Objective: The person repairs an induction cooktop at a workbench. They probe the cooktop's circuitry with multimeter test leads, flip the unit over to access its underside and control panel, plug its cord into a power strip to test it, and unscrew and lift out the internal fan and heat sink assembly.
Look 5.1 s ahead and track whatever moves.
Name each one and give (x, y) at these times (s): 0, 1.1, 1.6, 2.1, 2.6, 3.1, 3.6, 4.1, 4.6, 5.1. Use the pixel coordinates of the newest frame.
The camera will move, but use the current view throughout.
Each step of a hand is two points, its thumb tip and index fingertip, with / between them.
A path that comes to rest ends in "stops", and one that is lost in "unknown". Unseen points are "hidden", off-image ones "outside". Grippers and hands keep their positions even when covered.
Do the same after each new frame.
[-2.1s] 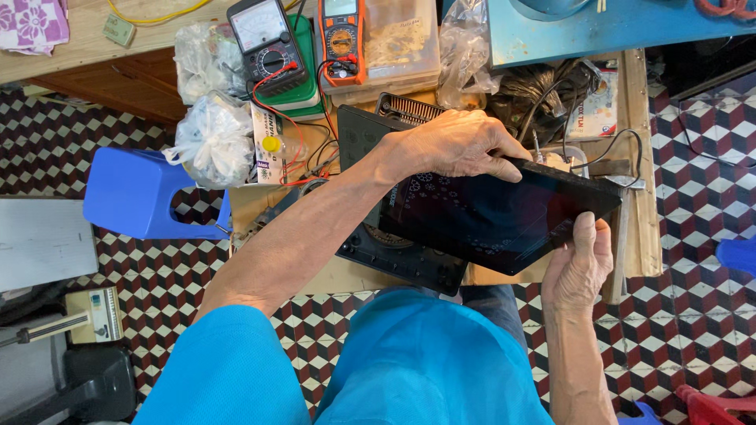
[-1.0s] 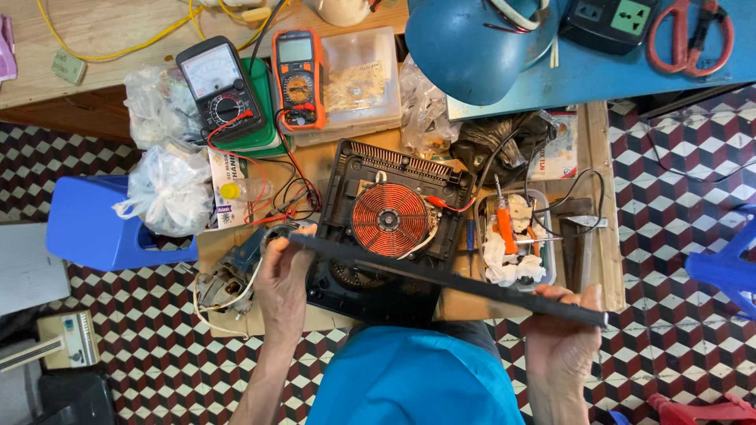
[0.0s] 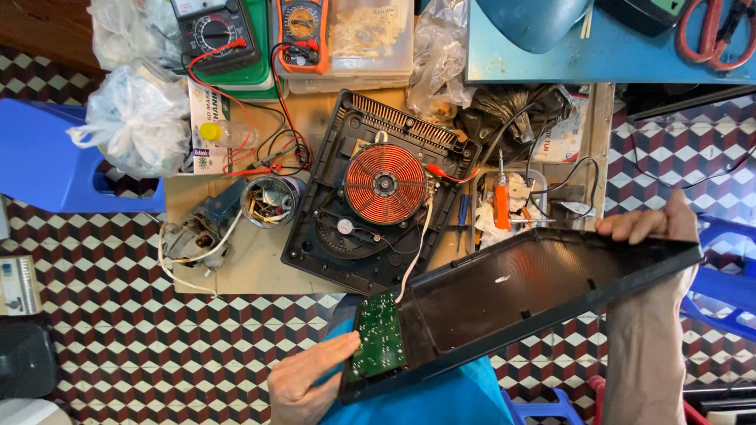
black glass cooktop cover with green control board: (508, 301) (494, 211) (494, 186) (529, 172) (517, 169) (509, 177) (514, 184) (516, 177) (521, 164) (514, 163)
white power plug with black cord: hidden hidden hidden hidden hidden (533, 162) (548, 178) (544, 167) outside outside
left hand: (350, 367)/(351, 342) (450, 356)/(432, 337) (504, 258)/(500, 211) (520, 239)/(526, 185) (508, 247)/(509, 190) (496, 239)/(496, 188) (500, 241)/(501, 191) (505, 242)/(501, 190) (502, 237)/(504, 185) (499, 231)/(498, 181)
right hand: (684, 205)/(641, 245) (562, 29)/(536, 81) (548, 32)/(520, 92) (681, 70)/(666, 70) (537, 101)/(527, 95) (547, 149)/(537, 153) (559, 175)/(555, 168) (568, 166)/(566, 157) outside outside

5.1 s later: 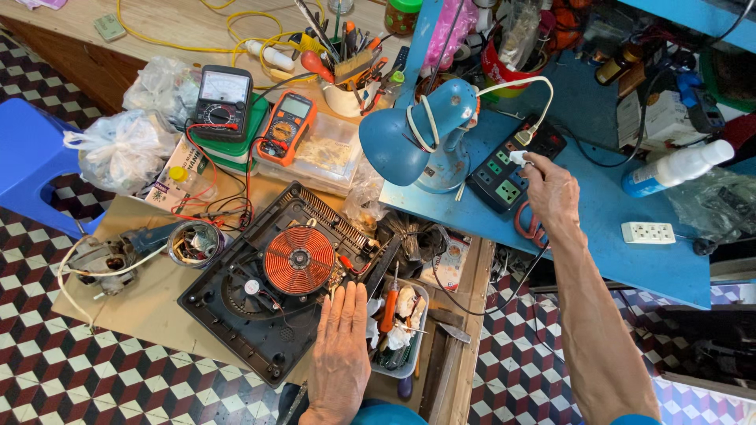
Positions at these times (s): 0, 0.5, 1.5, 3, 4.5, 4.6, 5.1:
white power plug with black cord: (519, 158) (506, 165) (492, 173) stops
left hand: (353, 329)/(357, 286) (357, 331)/(358, 286) (359, 332)/(360, 287) (362, 302)/(363, 283) (366, 304)/(364, 288) (366, 304)/(364, 289) (362, 322)/(359, 278)
right hand: (528, 165)/(524, 153) (509, 164)/(521, 163) (495, 166)/(506, 161) (490, 177)/(503, 160) (489, 170)/(496, 168) (488, 170)/(495, 168) (488, 169)/(498, 162)

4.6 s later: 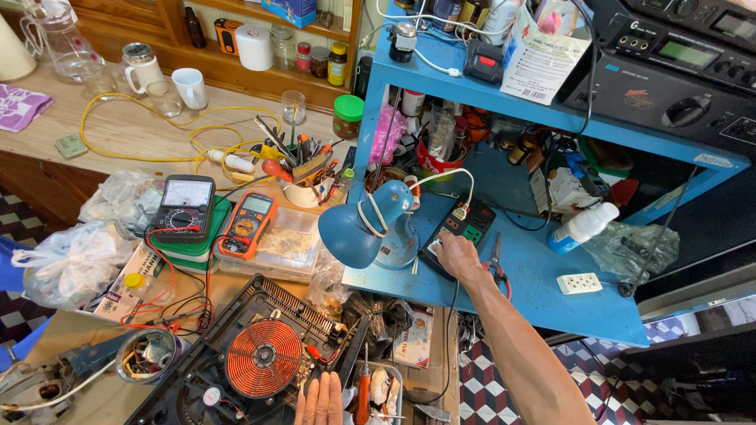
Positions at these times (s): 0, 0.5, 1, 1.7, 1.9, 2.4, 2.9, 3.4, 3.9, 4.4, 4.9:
black glass cooktop cover with green control board: (348, 357) (333, 360) (301, 412) (304, 409) (301, 412) (302, 412) (344, 362) (354, 355) (343, 361) (337, 370) (336, 374)
white power plug with black cord: (435, 247) (428, 246) (425, 247) (425, 246) (426, 247) (426, 247) (432, 246) (436, 242) (438, 245) (372, 379) (360, 383)
left hand: (336, 395)/(333, 378) (332, 413)/(326, 365) (344, 406)/(328, 363) (343, 408)/(332, 365) (341, 408)/(330, 365) (340, 409)/(331, 365) (338, 415)/(332, 370) (345, 391)/(338, 375) (334, 419)/(331, 370) (337, 417)/(327, 370) (339, 411)/(328, 368)
right hand: (434, 245)/(440, 242) (434, 243)/(442, 236) (434, 240)/(444, 234) (435, 241)/(444, 233) (435, 240)/(444, 233) (437, 241)/(447, 233) (436, 243)/(444, 239) (438, 240)/(446, 236) (445, 246)/(452, 241) (384, 377)/(395, 361) (389, 369)/(396, 352)

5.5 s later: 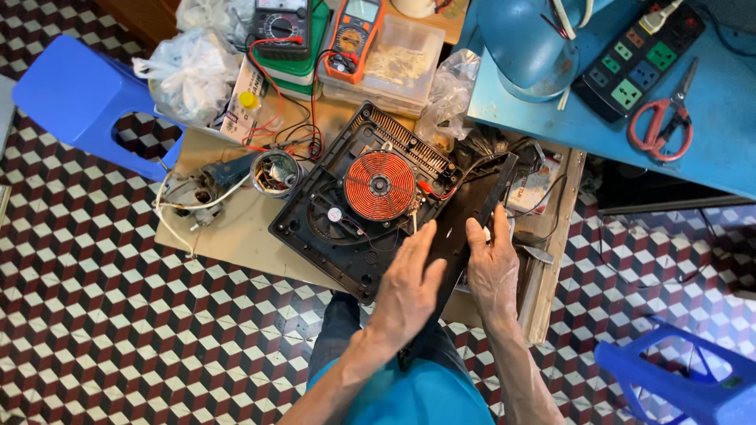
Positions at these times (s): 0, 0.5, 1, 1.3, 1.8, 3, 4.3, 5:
black glass cooktop cover with green control board: (455, 246) (442, 264) stops
left hand: (437, 265)/(425, 226) (371, 249)/(376, 242) (373, 249)/(374, 247) (368, 240)/(365, 238) (387, 229)/(385, 225) (395, 230)/(404, 227) (409, 228)/(409, 227) (412, 231)/(411, 231)
right hand: (474, 223)/(497, 206) (447, 259)/(482, 238) (454, 258)/(483, 246) (453, 260)/(481, 248) (453, 270)/(479, 256) stops

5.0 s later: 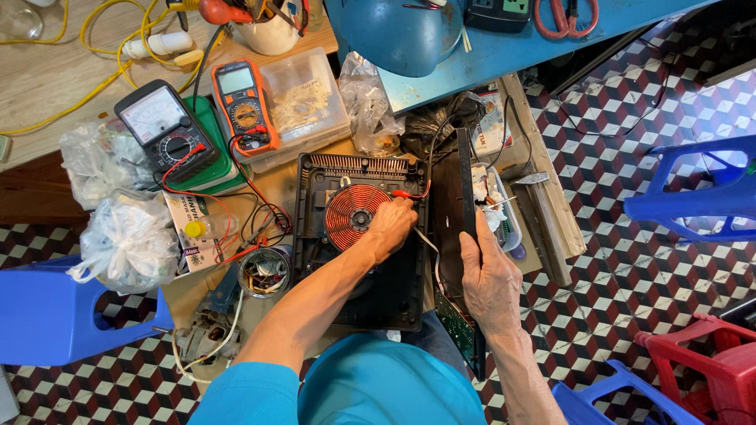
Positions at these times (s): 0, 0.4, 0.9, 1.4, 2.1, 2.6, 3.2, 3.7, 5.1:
black glass cooktop cover with green control board: (454, 242) (457, 241) (457, 241) (458, 240) (461, 240) (459, 241) (462, 248) (524, 346) outside
left hand: (405, 220)/(405, 220) (404, 224)/(405, 220) (399, 225)/(404, 218) (401, 224)/(404, 220) (401, 224)/(403, 219) (406, 217)/(408, 212) (415, 264)/(404, 257) (434, 268)/(426, 255) outside
right hand: (464, 239)/(477, 211) (465, 240)/(478, 210) (467, 239)/(481, 209) (468, 239)/(481, 208) (470, 240)/(483, 212) (469, 241)/(482, 211) (470, 248)/(489, 250) (556, 354)/(585, 339) outside

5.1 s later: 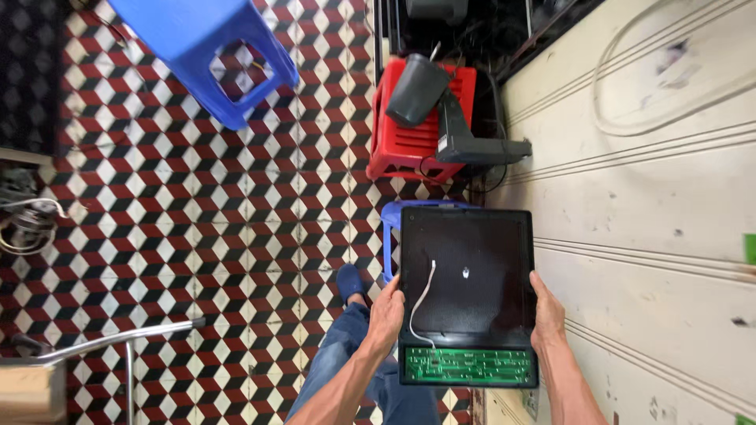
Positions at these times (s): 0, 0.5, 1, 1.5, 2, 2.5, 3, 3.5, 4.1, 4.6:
black glass cooktop cover with green control board: (467, 295) (467, 263) (440, 232) hidden hidden hidden hidden hidden hidden hidden
left hand: (397, 295)/(401, 276) (415, 276)/(403, 257) (352, 327)/(328, 302) outside outside outside outside outside outside outside
right hand: (534, 275)/(530, 276) (519, 249)/(517, 249) (437, 235)/(450, 225) (198, 364)/(213, 350) outside outside outside outside outside outside

